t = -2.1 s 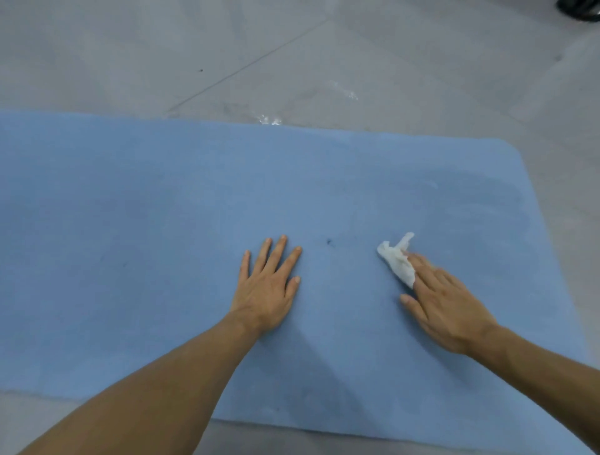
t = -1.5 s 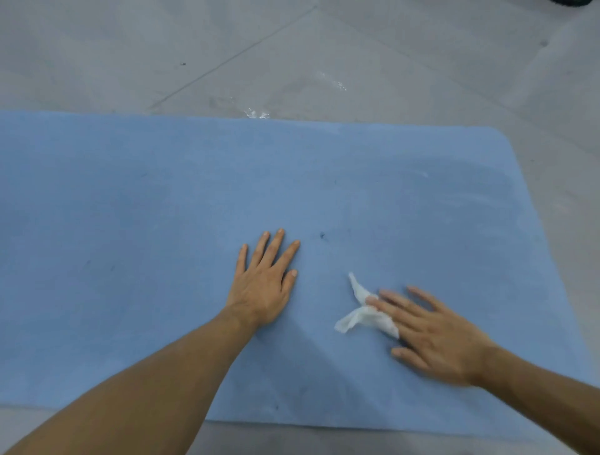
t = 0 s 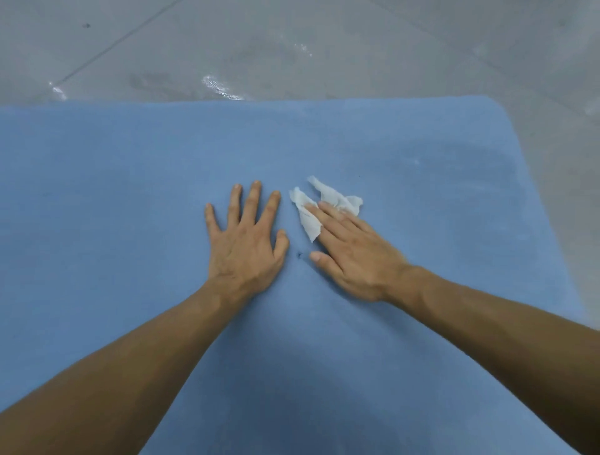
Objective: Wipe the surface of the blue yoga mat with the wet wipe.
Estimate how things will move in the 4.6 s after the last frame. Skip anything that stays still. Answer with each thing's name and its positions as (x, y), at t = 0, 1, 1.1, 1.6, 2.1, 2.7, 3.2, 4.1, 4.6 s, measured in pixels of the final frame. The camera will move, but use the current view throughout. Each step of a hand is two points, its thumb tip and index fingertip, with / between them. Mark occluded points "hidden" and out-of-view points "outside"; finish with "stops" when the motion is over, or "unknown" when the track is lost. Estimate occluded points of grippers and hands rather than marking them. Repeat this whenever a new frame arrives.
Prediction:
white wet wipe: (321, 206) (377, 126) (414, 116) (353, 115) (500, 109) (464, 95) (389, 141) (392, 115) (465, 89)
left hand: (279, 230)/(271, 193) (339, 167)/(327, 134) (340, 166)/(327, 132) (340, 166)/(325, 130) stops
right hand: (315, 253)/(310, 212) (377, 146)/(380, 121) (409, 133)/(416, 114) (349, 138)/(346, 117) (481, 124)/(502, 114) (457, 107)/(470, 97) (394, 171)/(397, 140) (386, 142)/(392, 112) (443, 102)/(462, 95)

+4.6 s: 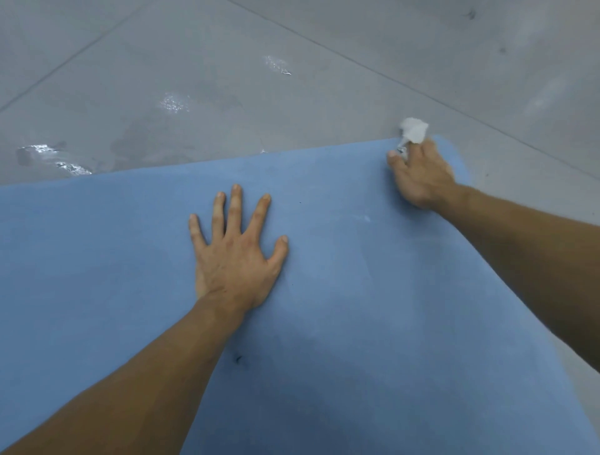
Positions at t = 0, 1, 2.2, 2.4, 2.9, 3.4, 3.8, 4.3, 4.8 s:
white wet wipe: (412, 134) (382, 128) (308, 152) (431, 136) (291, 173) (459, 149) (298, 181) (403, 162) (412, 163)
right hand: (391, 151)/(411, 138) (360, 150)/(377, 124) (310, 178)/(313, 152) (423, 158)/(435, 152) (289, 210)/(290, 175) (441, 176)/(451, 184) (298, 227)/(294, 190) (400, 201)/(407, 173) (391, 195)/(395, 178)

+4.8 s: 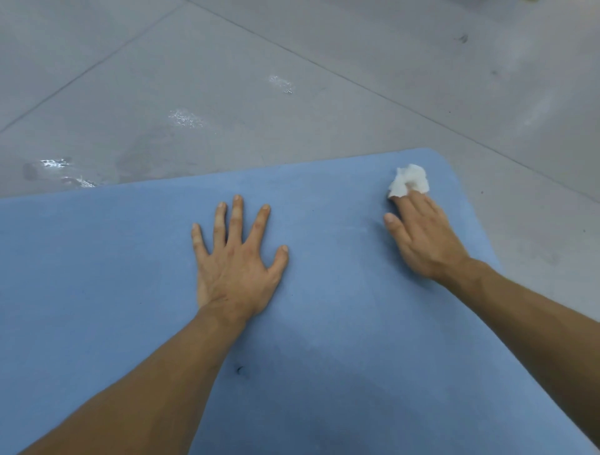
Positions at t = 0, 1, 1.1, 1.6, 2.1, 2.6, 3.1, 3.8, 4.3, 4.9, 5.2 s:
white wet wipe: (410, 182) (436, 185) (458, 190) (379, 193) (312, 230) (451, 201) (420, 214) (332, 271) (489, 248) (391, 262) (321, 300)
left hand: (282, 245)/(261, 204) (281, 245)/(260, 203) (282, 244)/(261, 202) (281, 243)/(261, 202) (276, 237)/(261, 201) (277, 239)/(260, 202) (278, 240)/(262, 203) (265, 310)/(254, 266) (266, 323)/(253, 276) stops
right hand: (390, 213)/(393, 195) (412, 209)/(436, 191) (431, 210)/(459, 196) (348, 240)/(366, 197) (309, 287)/(306, 239) (435, 233)/(458, 212) (382, 244)/(411, 210) (328, 332)/(329, 277) (472, 285)/(496, 261) (353, 318)/(368, 267) (303, 376)/(302, 322)

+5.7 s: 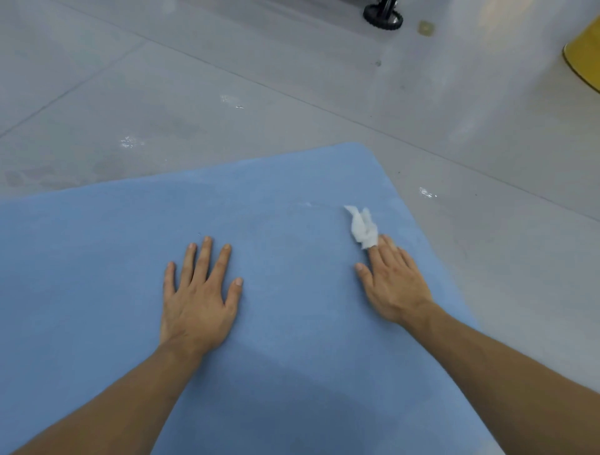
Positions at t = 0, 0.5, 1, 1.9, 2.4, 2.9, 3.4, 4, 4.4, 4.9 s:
white wet wipe: (363, 228) (409, 225) (278, 290) (417, 239) (331, 284) (295, 317) (416, 266) (384, 300) (299, 369) (393, 311)
left hand: (235, 278)/(222, 245) (236, 278)/(223, 245) (235, 278)/(222, 245) (235, 278)/(222, 243) (233, 275)/(223, 244) (238, 299)/(225, 266) (242, 320)/(230, 286) (243, 333)/(232, 297) (246, 340)/(234, 300) (246, 347)/(234, 305)
right hand: (361, 266)/(368, 237) (395, 255)/(414, 236) (263, 360)/(266, 313) (413, 264)/(427, 250) (301, 345)/(315, 297) (289, 394)/(293, 341) (409, 305)/(422, 290) (352, 359)/(364, 315) outside/(290, 412) (394, 361)/(403, 324)

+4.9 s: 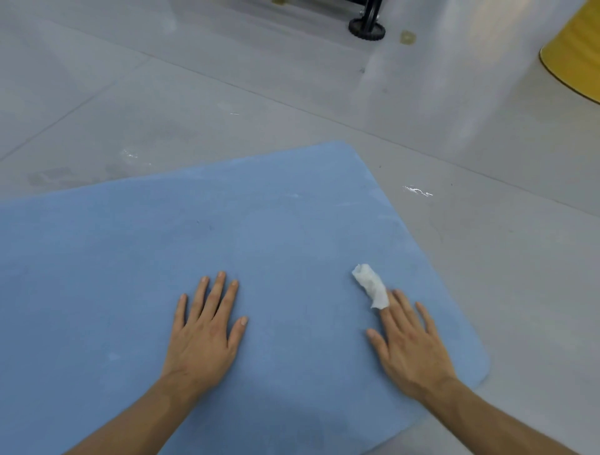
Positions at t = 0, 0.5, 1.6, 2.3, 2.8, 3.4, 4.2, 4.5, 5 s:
white wet wipe: (371, 285) (438, 282) (423, 306) (362, 351) (345, 356) (334, 287) (187, 326) (196, 321) (210, 323)
left hand: (239, 317)/(229, 283) (243, 332)/(241, 296) (248, 344)/(247, 305) (248, 344)/(246, 305) (249, 345)/(247, 306) (235, 359)/(233, 319) (193, 363)/(190, 310) (204, 336)/(194, 304) (207, 315)/(202, 305)
right hand: (372, 327)/(382, 298) (421, 321)/(437, 298) (428, 354)/(437, 319) (361, 428)/(357, 363) (367, 422)/(361, 368) (322, 333)/(346, 288) (189, 392)/(188, 350) (213, 346)/(192, 329) (229, 321)/(202, 300)

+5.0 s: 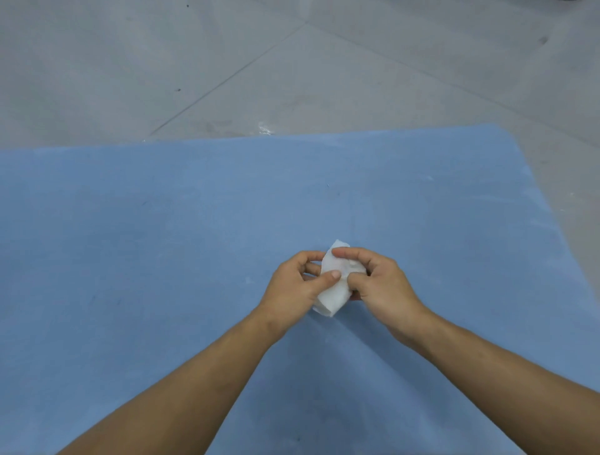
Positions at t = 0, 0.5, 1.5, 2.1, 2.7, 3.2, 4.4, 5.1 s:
white wet wipe: (337, 278) (288, 274) (281, 281) (289, 279) (215, 251) (342, 283) (345, 321) (236, 280)
left hand: (338, 270)/(331, 260) (261, 264)/(263, 273) (279, 262)/(277, 265) (310, 320)/(314, 283) (239, 268)/(218, 239) (353, 331)/(348, 284) (342, 374)/(343, 323) (252, 318)/(242, 277)
right hand: (351, 281)/(333, 255) (379, 286)/(362, 262) (366, 283)/(352, 271) (378, 277)/(380, 246) stops

